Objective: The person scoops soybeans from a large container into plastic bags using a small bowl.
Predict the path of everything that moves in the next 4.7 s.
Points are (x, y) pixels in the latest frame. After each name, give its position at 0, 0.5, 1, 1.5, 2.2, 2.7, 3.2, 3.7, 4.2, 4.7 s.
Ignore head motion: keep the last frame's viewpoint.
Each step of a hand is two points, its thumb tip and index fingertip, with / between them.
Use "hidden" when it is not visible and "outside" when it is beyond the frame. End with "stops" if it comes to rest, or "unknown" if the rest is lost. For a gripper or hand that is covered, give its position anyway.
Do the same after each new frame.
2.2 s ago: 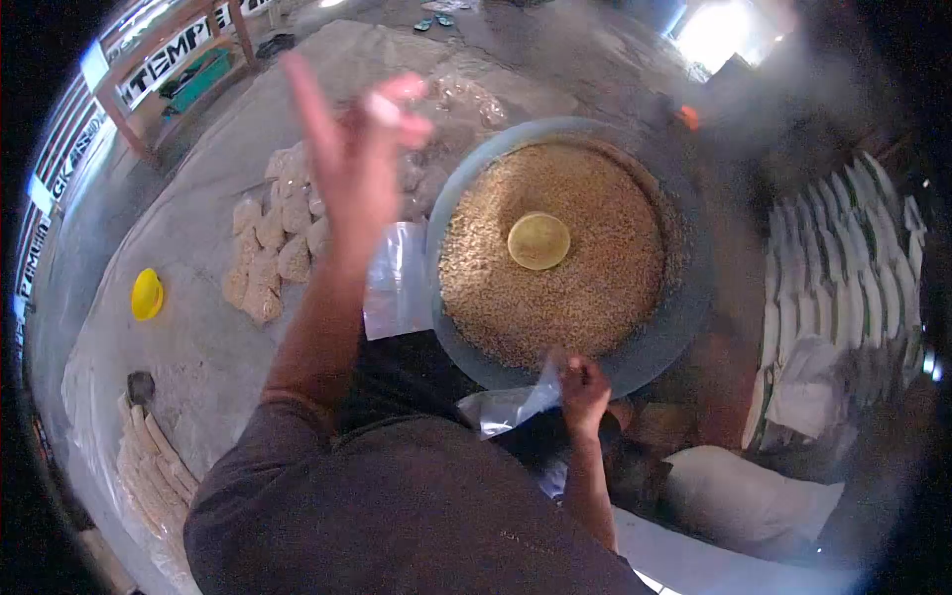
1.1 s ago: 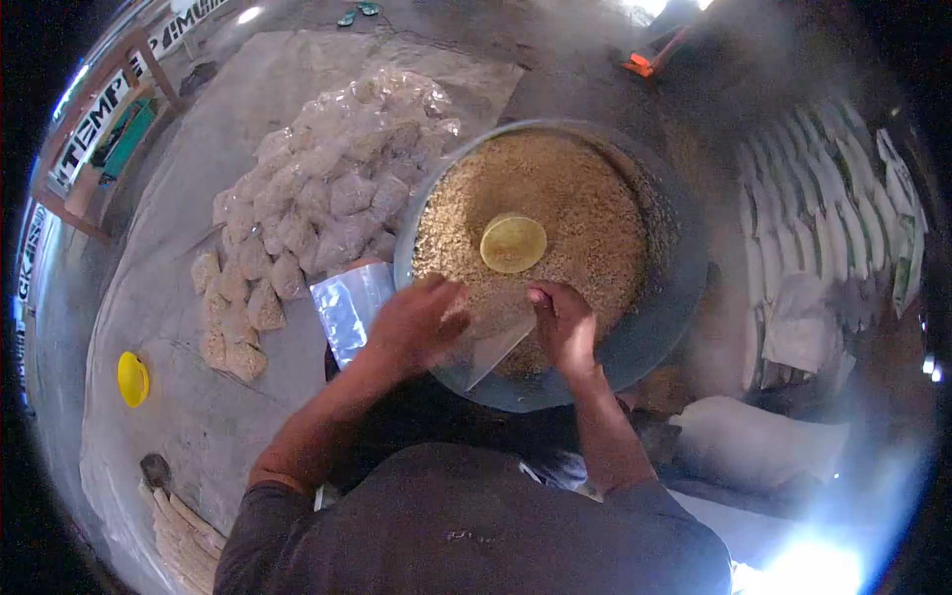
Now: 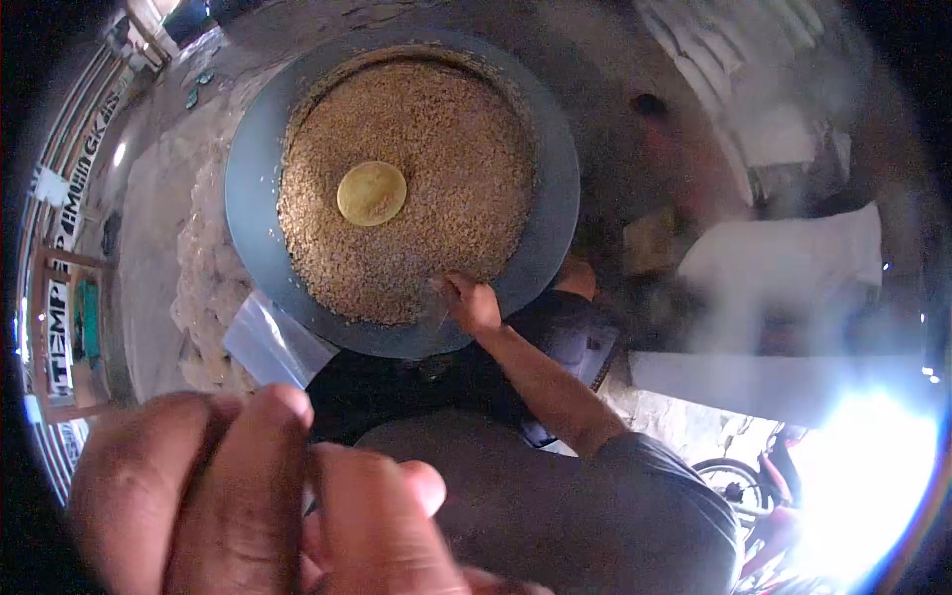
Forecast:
small pale yellow bowl: (370, 193) (370, 193) (370, 193) (360, 236) (425, 245) (453, 240) (446, 257) (453, 271) (450, 278) (441, 275)
clear plastic bag: (431, 320) (412, 315) (353, 312) (359, 328) (357, 365) (328, 296) (342, 316) (356, 323) (292, 328) (337, 297)
left hand: (456, 543)/(444, 544) (403, 327)/(386, 281) (353, 330)/(357, 331) (362, 332)/(368, 341) (347, 350)/(354, 356) (325, 308)/(332, 311) (341, 313)/(340, 307) (357, 324)/(358, 318) (298, 311)/(298, 313) (315, 260)/(323, 266)
right hand: (444, 287)/(448, 284) (438, 309)/(438, 304) (340, 275)/(338, 265) (378, 252)/(346, 229) (434, 231)/(430, 230) (482, 235)/(481, 229) (463, 253)/(469, 238) (473, 262)/(477, 258) (462, 277)/(457, 277) (453, 269)/(448, 265)

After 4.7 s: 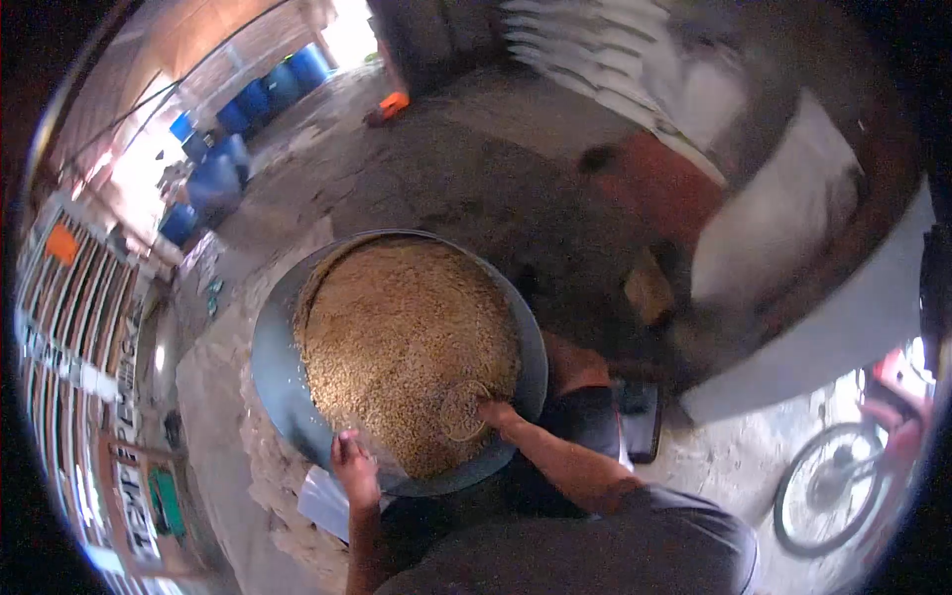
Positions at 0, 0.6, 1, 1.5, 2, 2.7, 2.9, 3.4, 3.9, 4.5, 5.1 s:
small pale yellow bowl: (467, 411) (469, 410) (377, 433) (434, 433) (436, 422) (444, 404) (430, 363) (413, 376) stops
clear plastic bag: (372, 458) (386, 432) (432, 434) (417, 424) (431, 411) (441, 404) (426, 411) (380, 402) (394, 385) (411, 421) (309, 490)
left hand: (344, 435)/(353, 437) (360, 428)/(360, 424) (413, 438)/(409, 434) (395, 419)/(402, 414) (415, 422)/(418, 418) (435, 424)/(439, 420) (425, 427)/(427, 423) (364, 431)/(350, 418) (362, 389)/(360, 378) (371, 408)/(371, 399) (287, 511)/(276, 498)
right hand: (472, 404)/(469, 401) (483, 397)/(486, 392) (393, 408)/(382, 411) (433, 397)/(430, 406) (416, 398)/(441, 393) (421, 372)/(441, 374) (473, 374)/(476, 366) (366, 389)/(360, 377) (410, 377)/(410, 355) (426, 383)/(399, 392) (365, 442)/(373, 432)

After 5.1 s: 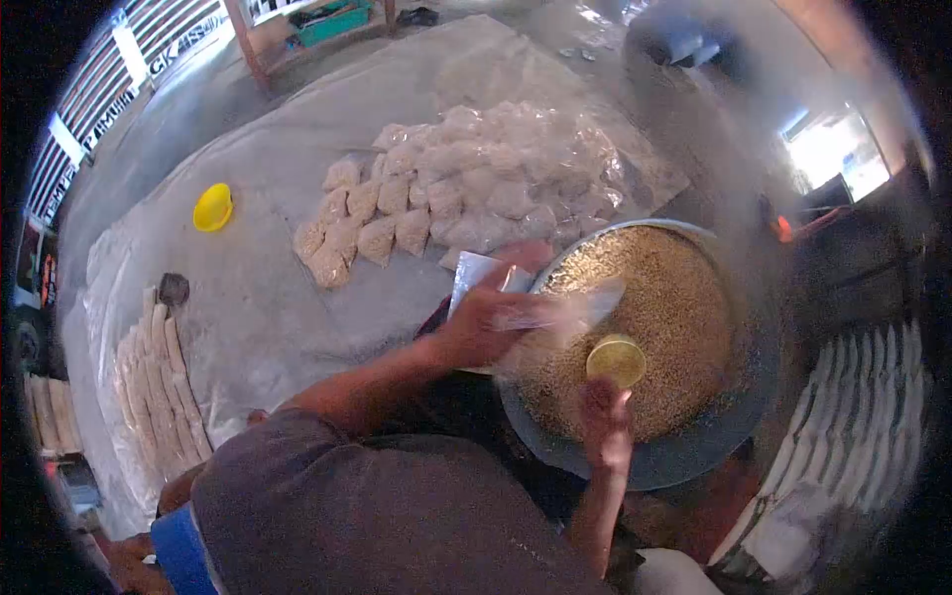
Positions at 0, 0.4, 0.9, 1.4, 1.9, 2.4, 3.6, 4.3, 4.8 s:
small pale yellow bowl: (616, 361) (616, 361) (616, 361) (616, 361) (616, 361) (616, 361) (641, 327) (631, 307) (608, 356)
clear plastic bag: (547, 320) (354, 267) (365, 270) stops
clear plastic bag: (479, 278) (479, 278) (484, 310) (547, 334) (574, 430) (544, 405) (535, 421) (529, 439) (541, 427)
left hand: (536, 315)/(546, 291) (377, 245)/(372, 249) (475, 305)/(474, 277) (537, 350)/(535, 350) (594, 422)/(590, 415) (541, 401)/(525, 400) (548, 414)/(538, 414) (534, 437)/(525, 432) (545, 422)/(538, 419)
right hand: (630, 399)/(609, 375) (635, 410)/(627, 402) (555, 343)/(566, 322) (585, 377)/(584, 359) (601, 437)/(604, 429) (590, 380)/(619, 376) (628, 318)/(657, 319) (611, 331)/(636, 302) (619, 363)/(618, 359)

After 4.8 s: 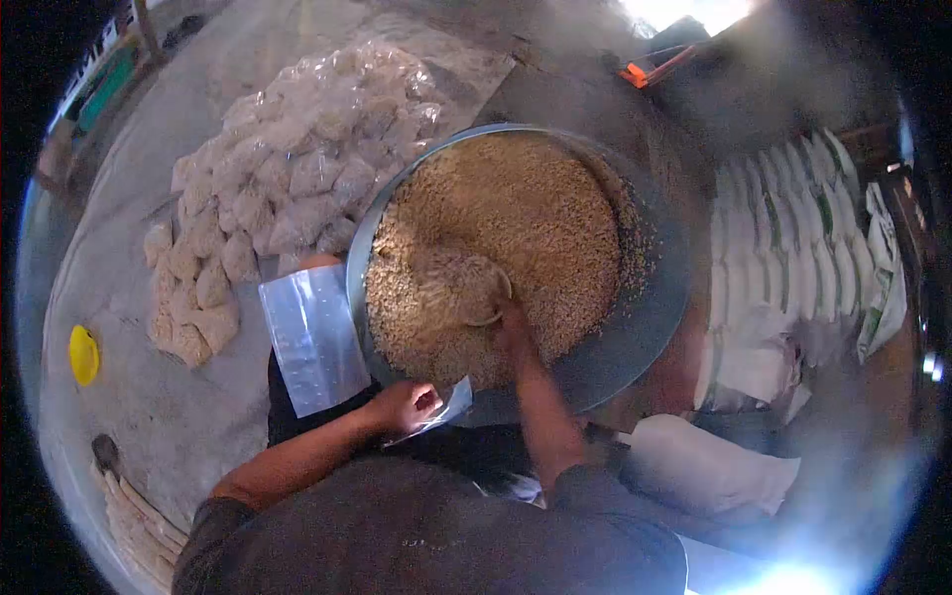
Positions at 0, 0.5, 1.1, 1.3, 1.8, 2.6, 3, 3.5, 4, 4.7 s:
small pale yellow bowl: (479, 293) (515, 360) (500, 340) (503, 345) (494, 357) (518, 379) (512, 407) (514, 378) (516, 358) (498, 275)
clear plastic bag: (442, 409) (440, 384) (415, 374) (430, 370) (432, 393) (458, 379) (463, 345) (463, 341) (462, 342) (502, 347)
left hand: (440, 407)/(433, 404) (429, 382)/(423, 382) (422, 353)/(424, 346) (435, 356)/(431, 348) (430, 384)/(432, 373) (487, 359)/(487, 338) (502, 367)/(501, 360) (486, 353)/(487, 348) (482, 356)/(483, 352) (459, 343)/(460, 317)
right hand: (495, 293)/(495, 285) (537, 366)/(545, 352) (510, 357)/(522, 346) (518, 363)/(524, 349) (506, 367)/(515, 355) (563, 397)/(526, 353) (547, 385)/(519, 374) (521, 340)/(523, 346) (514, 331)/(519, 331) (553, 351)/(553, 336)

